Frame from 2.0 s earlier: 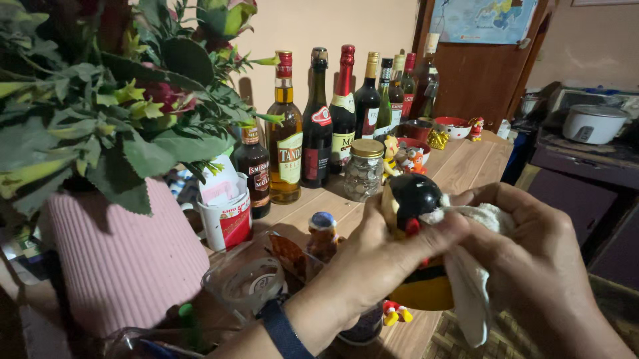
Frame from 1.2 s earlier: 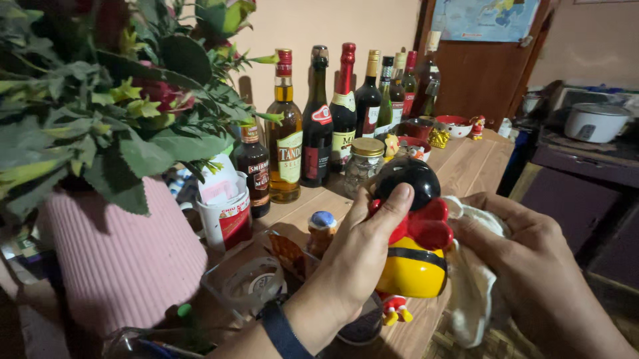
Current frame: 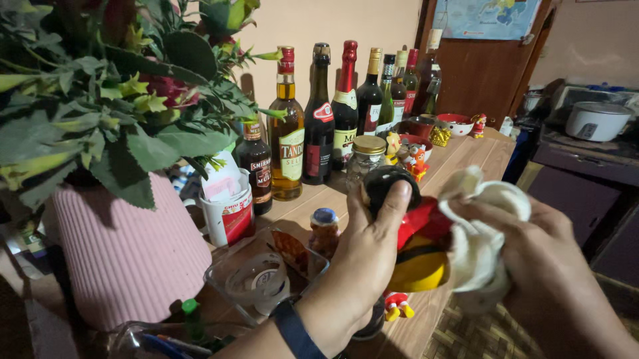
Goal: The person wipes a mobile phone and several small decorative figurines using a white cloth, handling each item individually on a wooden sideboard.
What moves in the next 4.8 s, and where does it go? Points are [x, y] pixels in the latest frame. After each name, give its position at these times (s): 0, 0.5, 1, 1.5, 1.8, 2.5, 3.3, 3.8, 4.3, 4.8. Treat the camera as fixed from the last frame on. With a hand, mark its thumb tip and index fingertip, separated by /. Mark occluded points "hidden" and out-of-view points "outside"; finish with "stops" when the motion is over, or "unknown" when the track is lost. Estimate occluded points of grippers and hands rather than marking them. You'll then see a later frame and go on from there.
yellow and black bee figurine: [413, 231] [403, 218] [422, 234] [414, 227] [386, 218] [400, 218] [406, 231] [420, 236] [419, 227] [414, 218]
white cloth: [479, 237] [445, 252] [484, 245] [471, 244] [451, 253] [463, 241] [464, 259] [476, 256] [479, 256] [451, 258]
left hand: [400, 184]/[388, 174] [385, 187]/[386, 183] [380, 187]/[399, 179] [369, 178]/[395, 170] [342, 175]/[368, 175] [350, 177]/[379, 189] [404, 191]/[396, 175] [411, 192]/[402, 179] [387, 182]/[409, 191] [419, 188]/[399, 160]
right hand: [463, 210]/[459, 201] [439, 277]/[434, 237] [465, 218]/[456, 209] [462, 214]/[446, 219] [435, 252]/[446, 226] [467, 217]/[449, 211] [443, 231]/[444, 214] [432, 224]/[428, 224] [453, 216]/[429, 219] [441, 230]/[423, 228]

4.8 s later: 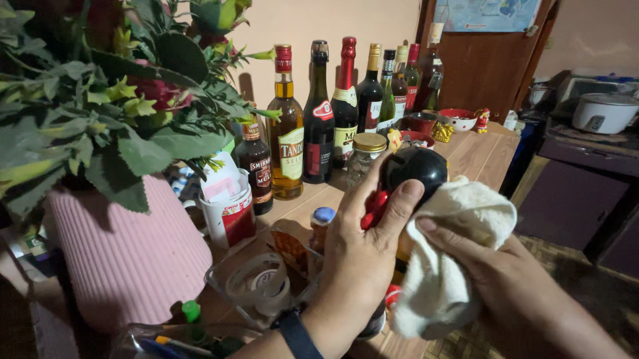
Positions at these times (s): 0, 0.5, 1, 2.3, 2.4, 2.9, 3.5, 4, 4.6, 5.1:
yellow and black bee figurine: [409, 214] [411, 220] [422, 237] [431, 243] [434, 243] [422, 224] [427, 230] [412, 223] [396, 229] [435, 275]
white cloth: [449, 254] [465, 260] [471, 201] [487, 216] [491, 224] [476, 277] [478, 292] [454, 284] [446, 239] [476, 201]
left hand: [413, 184]/[394, 156] [403, 184]/[397, 170] [421, 196]/[419, 193] [419, 197]/[427, 206] [421, 196]/[429, 208] [397, 178]/[412, 182] [399, 185]/[419, 178] [456, 227]/[400, 179] [402, 191]/[380, 169] [477, 255]/[437, 185]
right hand: [439, 226]/[421, 224] [471, 297]/[447, 237] [460, 182]/[446, 166] [464, 192]/[466, 178] [466, 249]/[472, 182] [459, 217]/[426, 227] [464, 222]/[431, 220] [447, 226]/[418, 232] [450, 213]/[428, 221] [471, 196]/[461, 185]

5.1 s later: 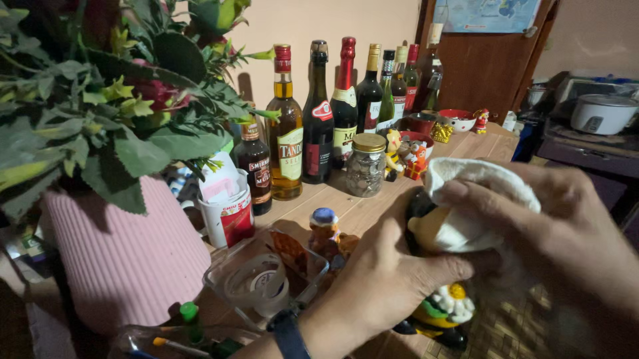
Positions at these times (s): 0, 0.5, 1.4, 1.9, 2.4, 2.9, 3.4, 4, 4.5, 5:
yellow and black bee figurine: [439, 279] [453, 276] [429, 233] [422, 228] [384, 213] [376, 203] [381, 217] [363, 208] [377, 221] [383, 227]
white cloth: [479, 204] [503, 236] [493, 267] [465, 320] [442, 274] [426, 195] hidden hidden [296, 223] [286, 215]
left hand: [482, 260]/[440, 188] [506, 284]/[472, 247] [428, 201]/[418, 177] [425, 204]/[408, 164] [380, 184]/[361, 167] [370, 176]/[351, 144] [379, 190]/[376, 166] [358, 178]/[345, 165] [380, 191]/[369, 170] [383, 191]/[368, 176]
right hand: [474, 199]/[464, 188] [492, 213]/[447, 187] [449, 278]/[436, 225] [435, 257]/[405, 260] [439, 210]/[395, 238] [415, 193]/[393, 190] [412, 183]/[396, 175] [339, 183]/[376, 166] [329, 190]/[386, 172] [358, 190]/[413, 174]

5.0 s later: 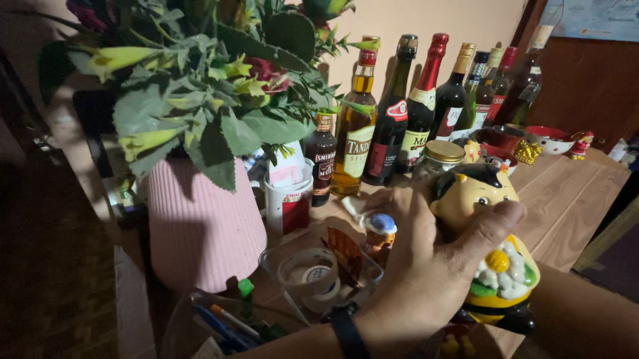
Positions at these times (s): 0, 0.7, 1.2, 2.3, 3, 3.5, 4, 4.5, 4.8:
yellow and black bee figurine: [489, 249] [571, 264] [593, 270] [593, 287] [629, 265] [590, 258] [513, 260] [502, 268] [493, 268]
white cloth: [359, 209] hidden hidden [538, 317] [549, 350] [571, 330] [558, 305] [545, 292] [539, 266]
left hand: [509, 210]/[472, 187] [521, 214]/[494, 195] [517, 217]/[487, 192] [521, 223]/[470, 213] [549, 224]/[494, 185] [544, 239]/[494, 174] [491, 261]/[475, 197] [476, 271]/[487, 204] [469, 256]/[471, 211]
right hand: [447, 198]/[520, 193] [504, 217]/[539, 178] [513, 289]/[508, 270] [531, 254]/[508, 254] [556, 287]/[502, 287] [566, 267]/[517, 282] [557, 269]/[526, 276] [575, 266]/[527, 269] [565, 236]/[532, 250]

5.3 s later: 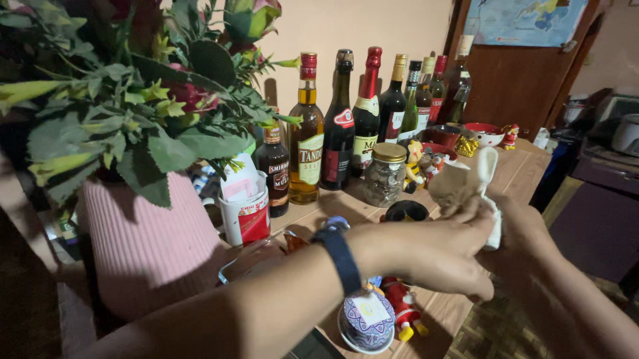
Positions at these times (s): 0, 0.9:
white cloth: [471, 191] [454, 206]
left hand: [484, 291]/[477, 203] [304, 125]/[285, 93]
right hand: [473, 199]/[456, 197] [466, 168]/[442, 177]

